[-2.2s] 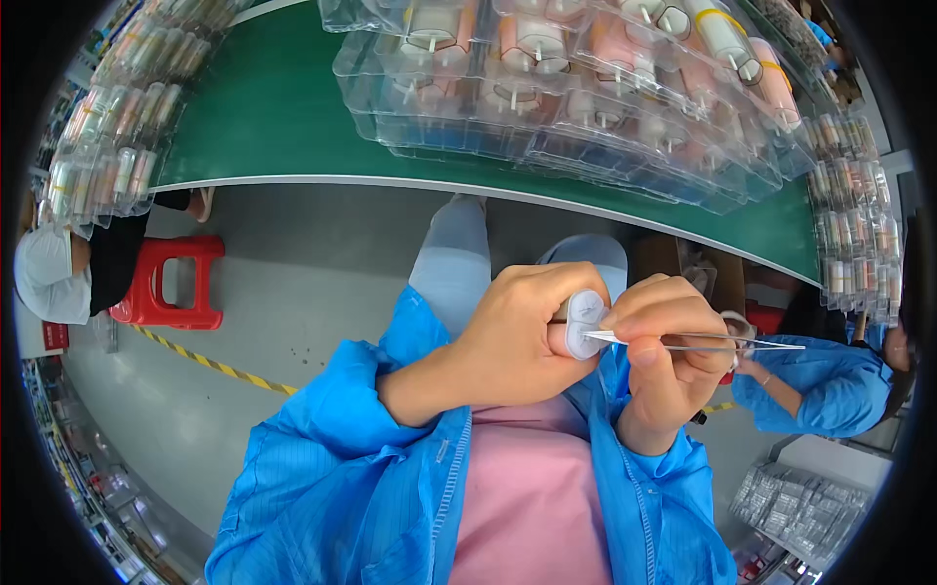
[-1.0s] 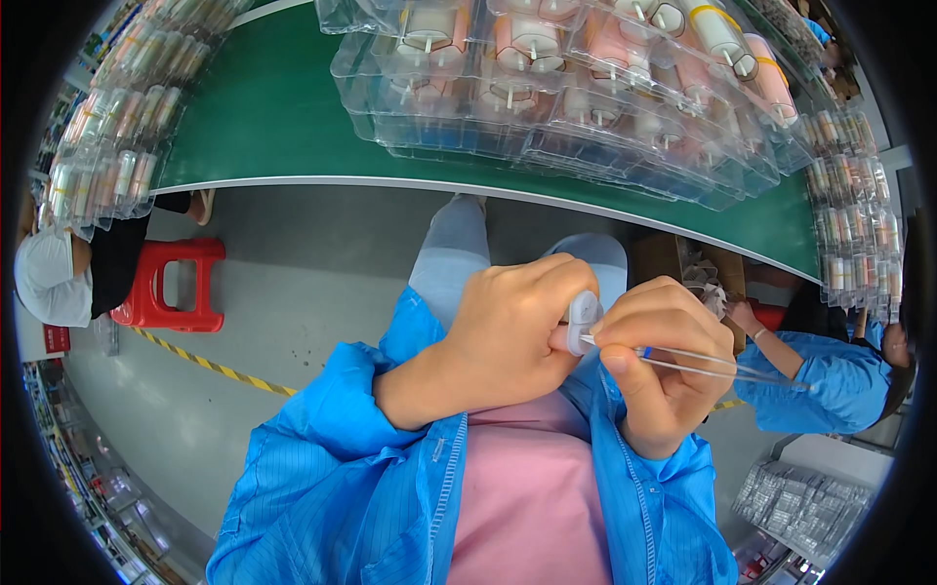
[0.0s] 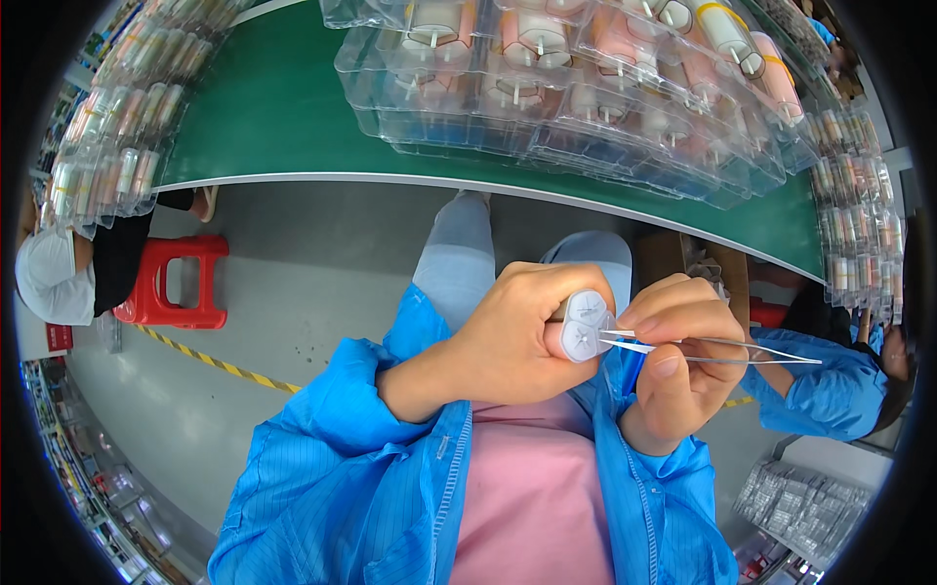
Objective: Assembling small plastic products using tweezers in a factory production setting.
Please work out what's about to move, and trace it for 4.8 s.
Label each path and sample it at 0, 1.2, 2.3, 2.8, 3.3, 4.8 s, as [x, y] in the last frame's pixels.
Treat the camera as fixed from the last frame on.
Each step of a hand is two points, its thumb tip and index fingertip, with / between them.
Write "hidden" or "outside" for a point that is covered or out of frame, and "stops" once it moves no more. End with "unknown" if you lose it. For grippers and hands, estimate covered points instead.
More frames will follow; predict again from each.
right hand: [640, 359]/[646, 330] [623, 343]/[633, 320] [622, 348]/[634, 320] [621, 345]/[633, 322] [630, 337]/[634, 316] [653, 341]/[660, 317]

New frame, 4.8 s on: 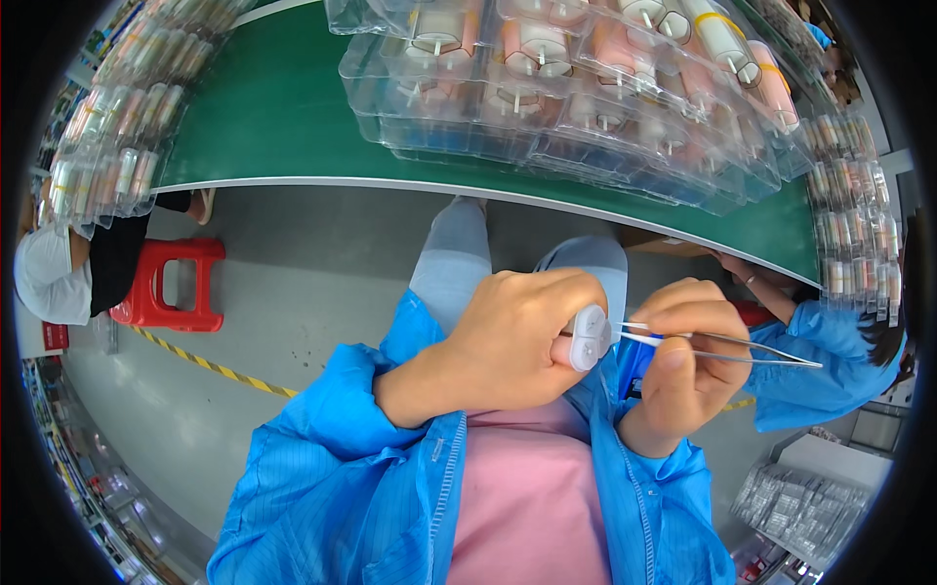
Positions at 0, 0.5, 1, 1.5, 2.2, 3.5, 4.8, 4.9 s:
metal tweezers with white tips: [717, 345] [705, 329] [699, 348] [695, 341] [695, 336] [696, 337] [688, 347] [688, 349]
banded bundle of three small bottles with a white cap: [584, 338] [594, 313] [588, 312] [590, 314] [590, 315] [590, 314] [583, 313] [583, 314]
left hand: [586, 341]/[593, 324] [596, 342]/[615, 298] [609, 343]/[610, 283] [601, 339]/[614, 289] [601, 339]/[613, 289] [605, 342]/[612, 293] [584, 331]/[597, 292] [584, 330]/[596, 293]
right hand: [651, 344]/[658, 320] [652, 332]/[651, 308] [630, 347]/[637, 319] [621, 336]/[629, 313] [627, 331]/[633, 308] [632, 331]/[637, 312] [599, 330]/[613, 314] [596, 331]/[611, 315]

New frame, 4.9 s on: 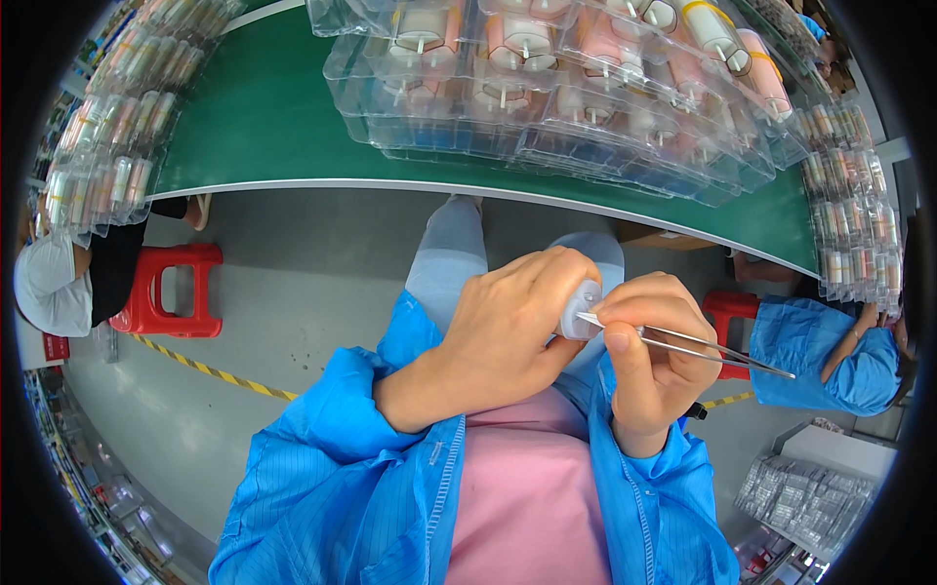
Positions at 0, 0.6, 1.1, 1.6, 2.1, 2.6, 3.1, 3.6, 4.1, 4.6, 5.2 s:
metal tweezers with white tips: [685, 344] [717, 340] [701, 331] [700, 328] [701, 325] [700, 329] [699, 329] [699, 329] [700, 333] [728, 320] [714, 306]
left hand: [580, 326]/[591, 289] [597, 339]/[600, 303] [599, 346]/[600, 304] [607, 354]/[604, 303] [606, 353]/[603, 306] [604, 351]/[599, 311] [601, 350]/[601, 311] [602, 352]/[598, 312] [595, 342]/[590, 308] [602, 359]/[603, 320] [617, 361]/[609, 313]
right hand: [592, 327]/[606, 311] [658, 341]/[660, 312] [641, 331]/[648, 300] [629, 322]/[637, 299] [629, 318]/[635, 299] [622, 320]/[632, 303] [630, 322]/[635, 303] [625, 321]/[633, 303] [608, 317]/[622, 304] [692, 323]/[682, 295] [684, 310]/[671, 285]

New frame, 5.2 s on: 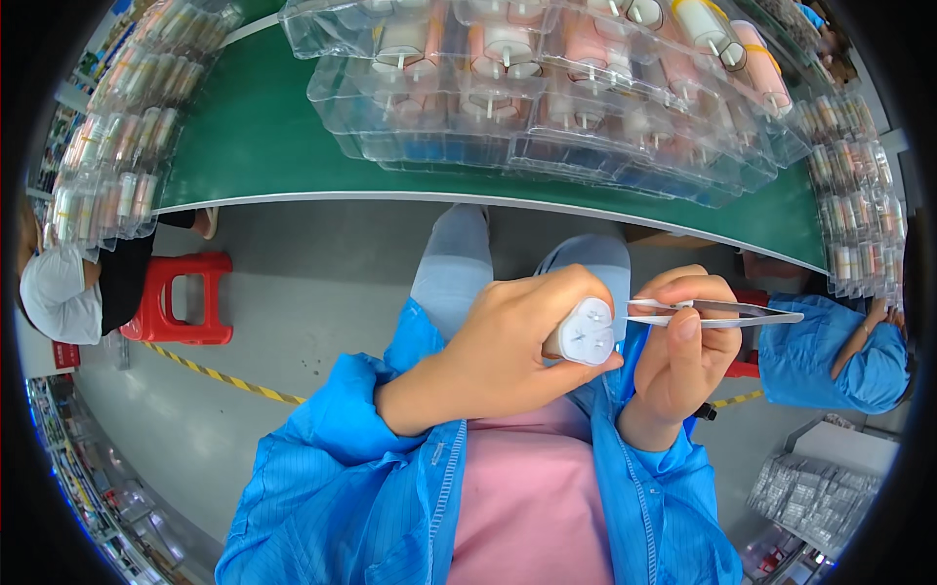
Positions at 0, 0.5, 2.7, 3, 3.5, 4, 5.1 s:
metal tweezers with white tips: [713, 313] [700, 312] [706, 304] [699, 302] [689, 300] [808, 247] [756, 196]
banded bundle of three small bottles with a white cap: [581, 332] [582, 331] [583, 307] [585, 311] [583, 321] [497, 272] hidden
left hand: [615, 369]/[606, 320] [603, 337]/[599, 292] [623, 343]/[613, 292] [613, 324]/[604, 278] [569, 317]/[590, 274] [531, 384]/[520, 139] outside
right hand: [681, 318]/[668, 291] [669, 321]/[654, 285] [680, 311]/[664, 275] [672, 306]/[659, 274] [659, 303]/[646, 271] [790, 214]/[781, 200] [737, 176]/[730, 175]

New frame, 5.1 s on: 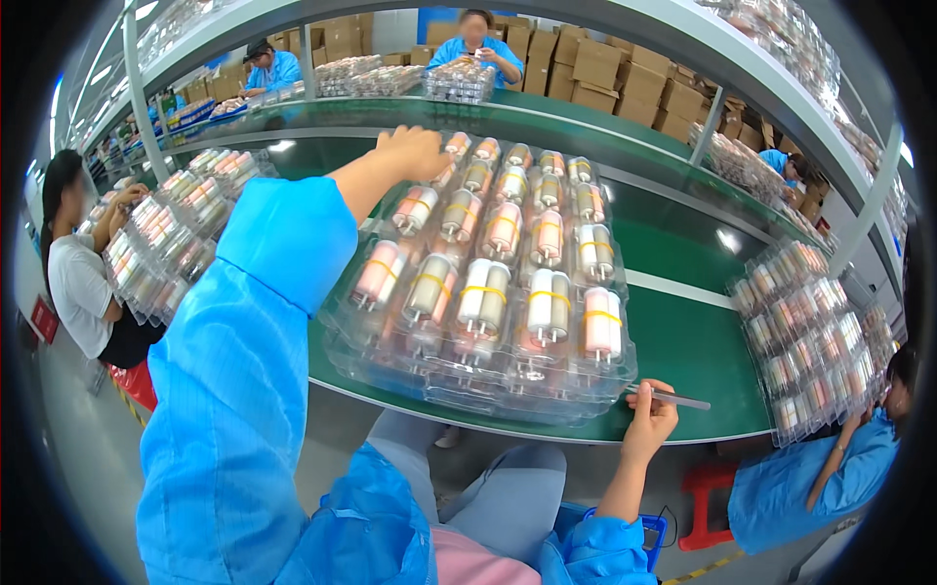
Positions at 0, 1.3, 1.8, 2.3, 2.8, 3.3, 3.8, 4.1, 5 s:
metal tweezers with white tips: [668, 396] [562, 498] [521, 497] [522, 495] [525, 499] [528, 497] [531, 500] [533, 506] [546, 500]
banded bundle of three small bottles with a white cap: hidden [471, 491] [469, 503] stops
left hand: [460, 167]/[443, 151] [480, 500]/[480, 483] [480, 517]/[479, 496] [479, 519]/[478, 499] [480, 525]/[477, 506] [479, 525]/[479, 507] [478, 523]/[478, 504] [477, 522]/[479, 503] [473, 509]/[475, 496]
right hand: [648, 384]/[644, 384] [550, 501]/[543, 477] [480, 501]/[484, 486] [482, 498]/[486, 485] [487, 500]/[489, 491] [488, 500]/[491, 491] [480, 501]/[486, 491] [472, 503]/[482, 494] [519, 503]/[519, 490]

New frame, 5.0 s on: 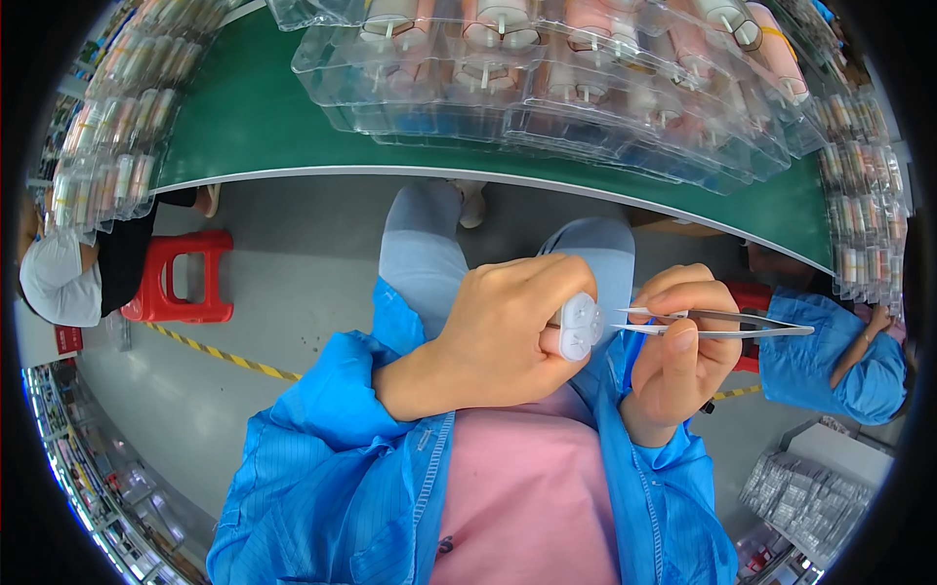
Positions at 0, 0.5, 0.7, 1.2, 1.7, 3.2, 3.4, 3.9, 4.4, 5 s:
metal tweezers with white tips: [710, 323] [692, 353] [697, 362] [700, 359] [698, 342] [688, 333] [689, 333] [690, 341] [695, 339] [704, 335]
left hand: [572, 330]/[581, 311] [584, 326]/[578, 305] [583, 327]/[582, 301] [588, 334]/[604, 279] [601, 348]/[600, 283] [594, 331]/[594, 289] [595, 332]/[595, 291] [600, 326]/[589, 291] [587, 317]/[583, 284] [579, 324]/[589, 294]
right hand: [676, 331]/[659, 302] [652, 364]/[637, 314] [663, 373]/[653, 313] [671, 383]/[658, 318] [651, 356]/[642, 307] [624, 329]/[623, 312] [628, 330]/[625, 312] [598, 329]/[612, 312] [595, 330]/[607, 310] [652, 338]/[648, 306]

